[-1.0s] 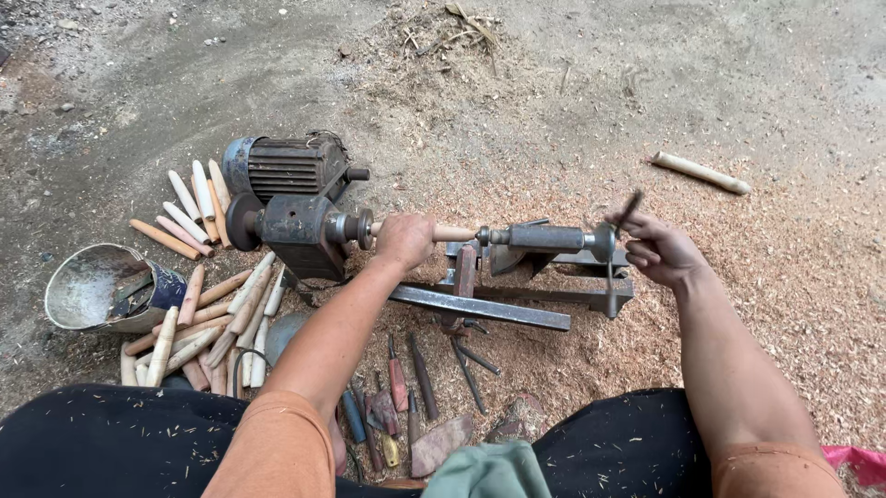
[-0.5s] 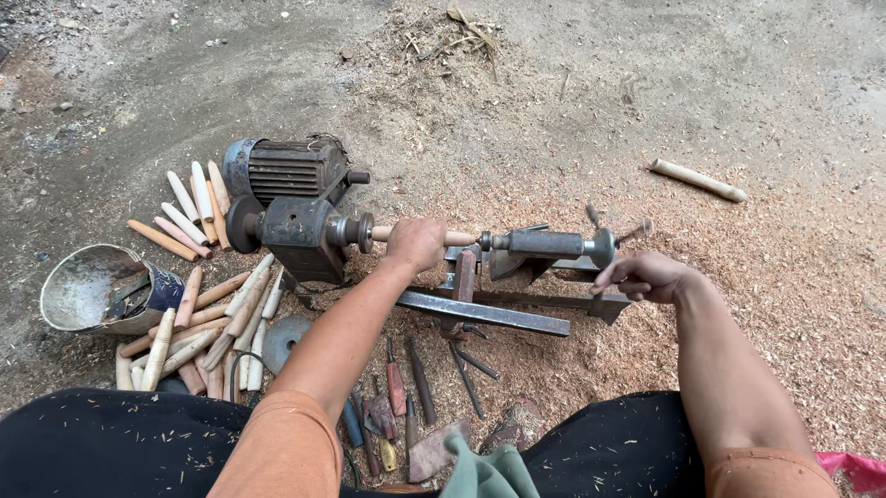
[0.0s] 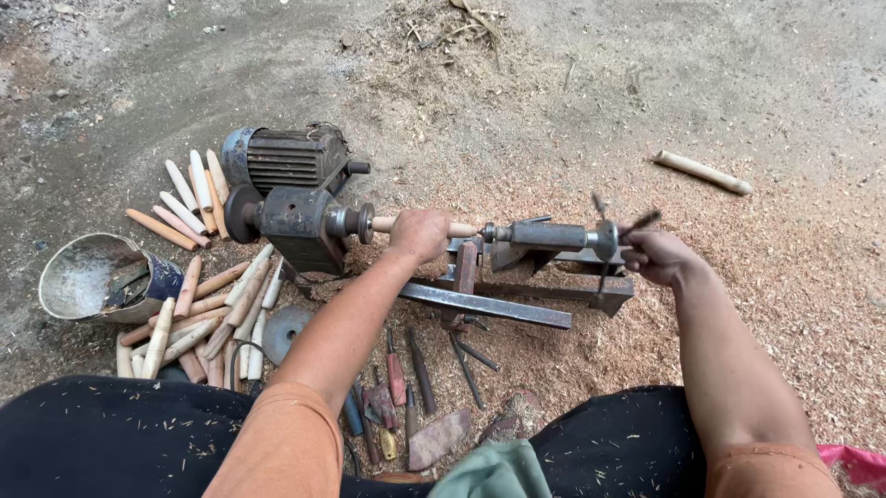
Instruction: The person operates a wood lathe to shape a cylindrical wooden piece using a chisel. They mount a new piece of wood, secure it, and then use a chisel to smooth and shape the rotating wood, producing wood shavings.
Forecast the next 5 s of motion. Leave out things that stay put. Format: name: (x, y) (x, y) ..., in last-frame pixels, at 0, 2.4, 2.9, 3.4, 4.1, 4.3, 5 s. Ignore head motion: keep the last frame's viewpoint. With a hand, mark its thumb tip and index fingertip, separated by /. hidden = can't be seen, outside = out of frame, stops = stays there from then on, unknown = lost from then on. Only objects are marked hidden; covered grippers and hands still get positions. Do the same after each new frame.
rough wooden blank: hidden (719, 491) (713, 457) (734, 394) (441, 238) (424, 225) (421, 219)
spoked tailstock handwheel: (606, 241) (635, 235) (635, 235) (635, 235) (614, 234) (616, 224) (616, 224)
right hand: (623, 239)/(610, 241) (714, 352)/(706, 336) (679, 461)/(701, 466) (701, 402)/(715, 392) (637, 217)/(635, 231) (624, 254)/(616, 263) (622, 251)/(607, 256)

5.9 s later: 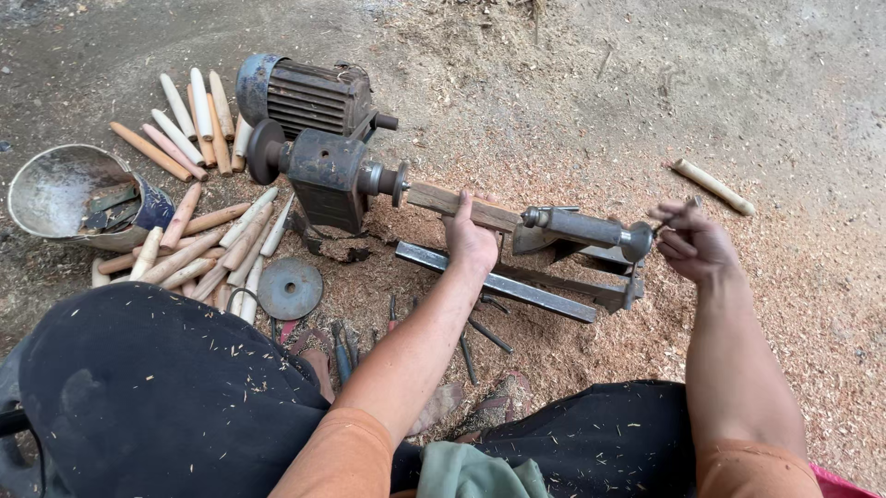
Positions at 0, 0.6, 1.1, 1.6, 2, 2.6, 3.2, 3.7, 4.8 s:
right hand: (665, 219)/(650, 211) (648, 266)/(623, 266) stops

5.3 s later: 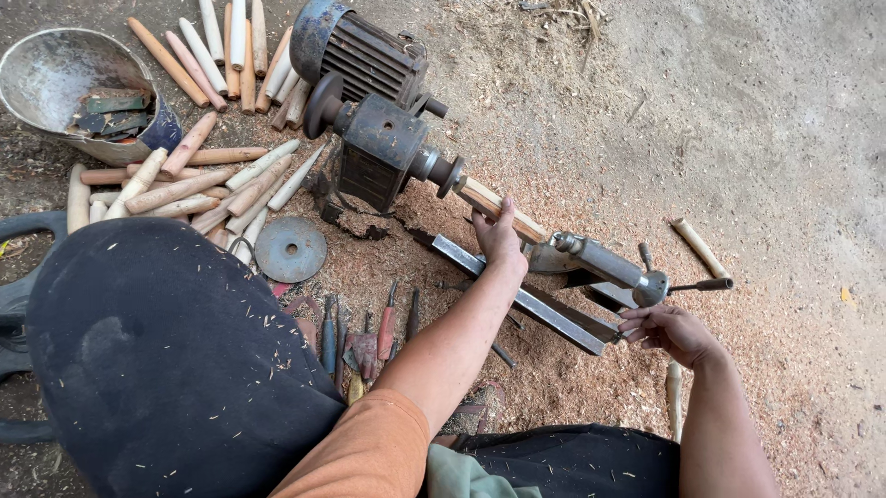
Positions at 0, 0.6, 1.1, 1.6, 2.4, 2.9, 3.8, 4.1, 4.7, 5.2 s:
rough wooden blank: (503, 210) (502, 210) (501, 217) (495, 208) (489, 212) (488, 209) (483, 208) (481, 208) (489, 210) (501, 216)
spoked tailstock handwheel: (651, 288) (663, 289) (668, 308) (676, 301) (674, 302) (662, 300) (668, 304) (660, 299) (646, 301) (675, 302)
left hand: (506, 200)/(479, 200) (511, 200)/(486, 198) (518, 207)/(499, 206) (513, 203)/(487, 204) (513, 203)/(488, 202) (511, 200)/(488, 200) (505, 199)/(488, 200) (502, 199)/(486, 200) (511, 201)/(504, 204) (536, 212)/(533, 212)
right hand: (651, 320)/(627, 315) (651, 317)/(634, 311) (698, 316)/(684, 316) (732, 288)/(699, 280) (735, 286)/(688, 286) (708, 293)/(670, 300) (726, 290)/(685, 292) (703, 282)/(665, 284) (660, 281)/(632, 294) (764, 282)/(745, 265)

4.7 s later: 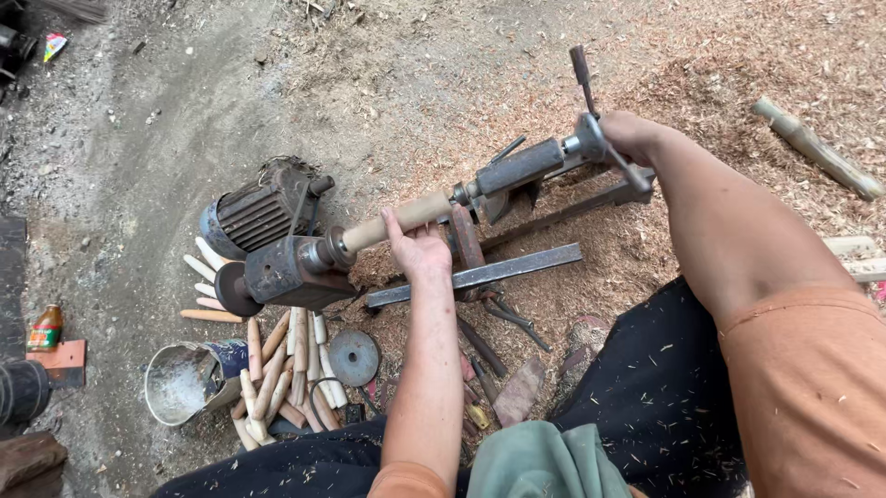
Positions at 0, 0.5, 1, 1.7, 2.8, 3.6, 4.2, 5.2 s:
rough wooden blank: (396, 221) (401, 220) (413, 214) stops
spoked tailstock handwheel: (590, 140) (594, 127) (620, 131) (621, 121) (616, 120) (632, 127) (601, 117) (604, 121)
left hand: (378, 217)/(392, 212) (398, 206)/(408, 199) (599, 154)/(581, 107) (580, 141)/(582, 128) (585, 141)/(579, 126) (583, 144)/(580, 127) (570, 136)/(586, 114) (580, 144)/(578, 133)
right hand: (576, 114)/(576, 144) (642, 15)/(624, 10) (592, 141)/(588, 142) (559, 62)/(560, 87) (620, 128)/(615, 160) (571, 92)/(582, 125) (610, 40)/(622, 37) (650, 114)/(646, 117)

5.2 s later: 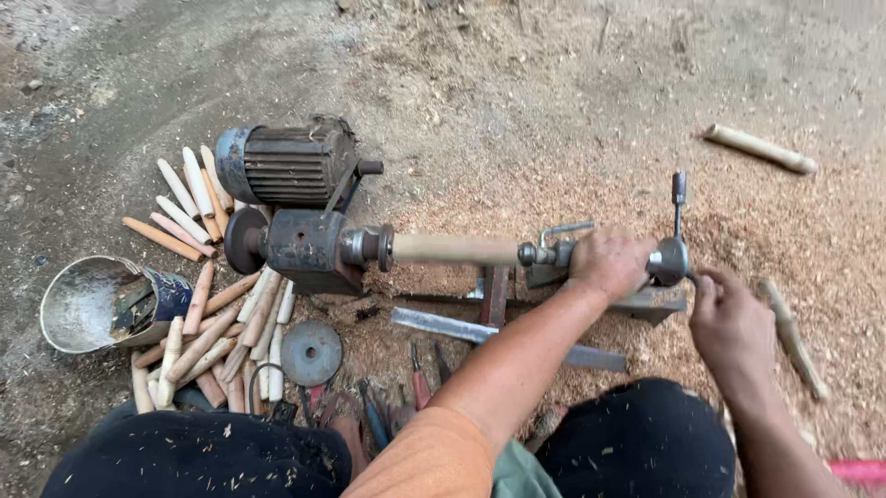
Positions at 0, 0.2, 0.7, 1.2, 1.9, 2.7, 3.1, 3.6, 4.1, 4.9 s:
spoked tailstock handwheel: (671, 261) (668, 245) (668, 259) (664, 258) (668, 268) (670, 262) (669, 267) (668, 259) (666, 299) (666, 299)
steel tool rest bar: (508, 339) (508, 339) (508, 339) (508, 339) (508, 339) (508, 339) (508, 339) (508, 339) (504, 374) (510, 283)
bent steel tailstock lock lever: (568, 228) (568, 228) (568, 228) (568, 228) (568, 228) (568, 228) (568, 228) (562, 233) (561, 240) (560, 253)
dark metal clamp lever: hidden hidden hidden hidden hidden hidden hidden hidden (492, 481) (488, 369)
left hand: (639, 268)/(639, 256) (626, 264)/(638, 256) (632, 260)/(632, 258) (631, 261)/(638, 255) (633, 278)/(634, 267) (625, 266)/(645, 255) (635, 272)/(630, 264) (652, 280)/(654, 242) (481, 390)/(480, 399) (500, 308)/(491, 310)
right hand: (717, 278)/(707, 276) (698, 176)/(699, 194) (643, 224)/(635, 251) (704, 268)/(705, 279) (633, 227)/(637, 247) (683, 167)/(689, 174) (606, 235)/(601, 242) (677, 278)/(660, 302) (495, 448)/(512, 423) (502, 355)/(506, 345)

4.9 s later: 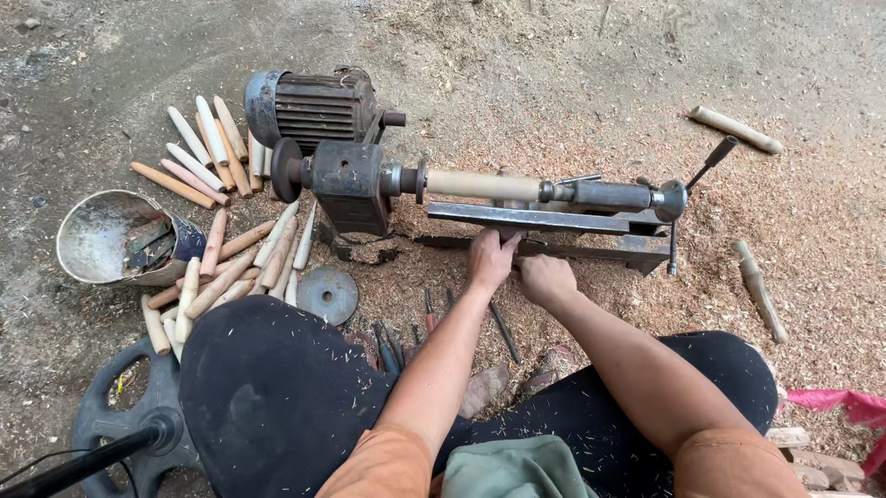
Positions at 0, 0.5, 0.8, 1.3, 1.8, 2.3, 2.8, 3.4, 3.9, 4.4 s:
thin metal chisel: (504, 331) (504, 331) (504, 331) (504, 331) (504, 331) (503, 316) (499, 282) (490, 270) (442, 273) (494, 324)
left hand: (519, 239)/(508, 243) (518, 235)/(505, 239) (517, 236)/(505, 241) (513, 244)/(504, 242) (491, 261)/(489, 219) (436, 243)/(434, 235) (493, 244)/(507, 258) (486, 228)/(501, 247) (445, 232)/(460, 249) (436, 257)/(431, 280)
right hand: (521, 280)/(523, 272) (520, 275)/(523, 266) (515, 273)/(522, 267) (508, 279)/(515, 270) (520, 277)/(530, 287) (496, 311)/(502, 302) (501, 260)/(491, 270) (495, 245)/(481, 254) (452, 248)/(441, 260) (487, 335)/(498, 326)

